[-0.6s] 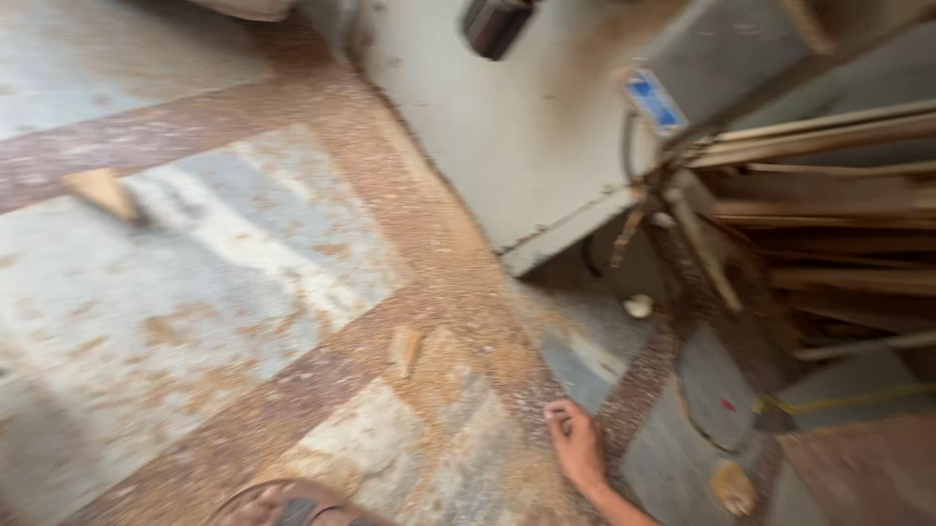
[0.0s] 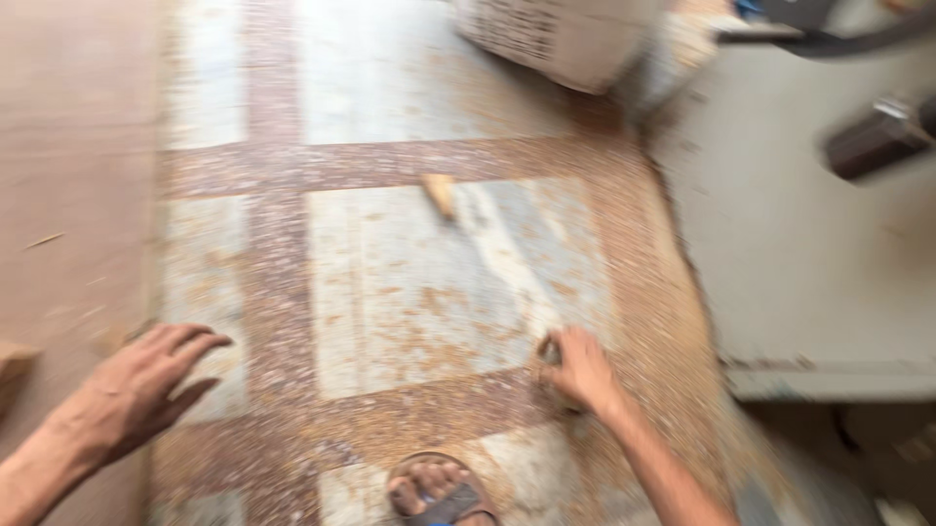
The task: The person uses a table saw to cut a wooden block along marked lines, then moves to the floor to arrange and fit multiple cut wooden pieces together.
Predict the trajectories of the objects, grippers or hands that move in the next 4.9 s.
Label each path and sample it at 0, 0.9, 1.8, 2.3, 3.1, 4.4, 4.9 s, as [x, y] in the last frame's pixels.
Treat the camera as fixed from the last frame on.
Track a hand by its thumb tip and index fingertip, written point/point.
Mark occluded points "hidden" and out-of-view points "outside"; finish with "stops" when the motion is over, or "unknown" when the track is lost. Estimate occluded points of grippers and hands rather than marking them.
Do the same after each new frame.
light wooden wedge: [550, 355] [223, 484] outside outside outside outside outside
left hand: [212, 384]/[224, 341] outside/[166, 505] outside outside outside outside outside
right hand: [537, 357]/[547, 336] [255, 488]/[237, 463] outside outside outside outside [58, 504]/outside

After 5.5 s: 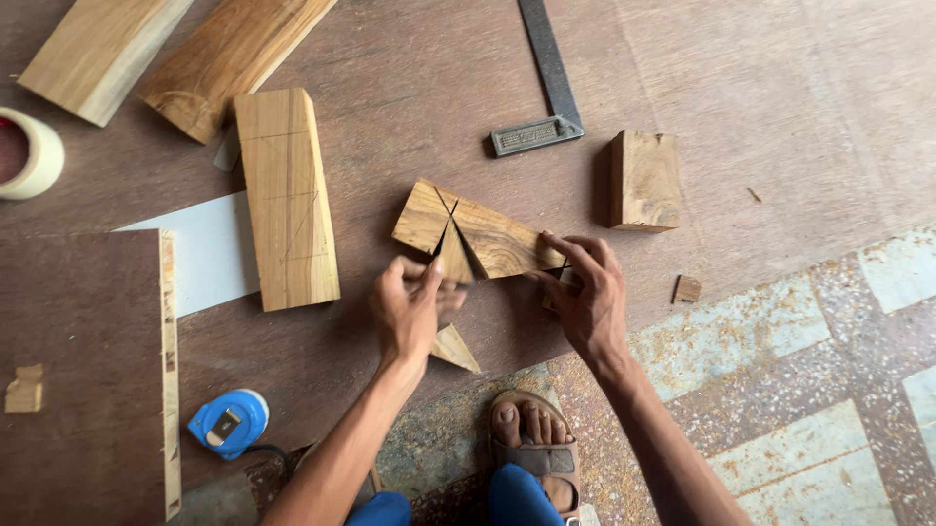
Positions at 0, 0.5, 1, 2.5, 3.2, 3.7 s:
light wooden wedge: [455, 256] [463, 244] [463, 248] [536, 284] stops
small triangular wooden wedge: [453, 348] [453, 348] [453, 348] [453, 348] [453, 348] [428, 305]
left hand: [435, 261]/[437, 276] [464, 257]/[444, 254] [453, 283]/[442, 263] [511, 275]/[515, 272] [482, 297]/[474, 259] [446, 316]/[433, 288]
right hand: [532, 276]/[547, 236] [530, 273]/[548, 234] [531, 273]/[549, 234] [540, 319]/[560, 247] [518, 311]/[567, 243] [530, 302]/[575, 243]

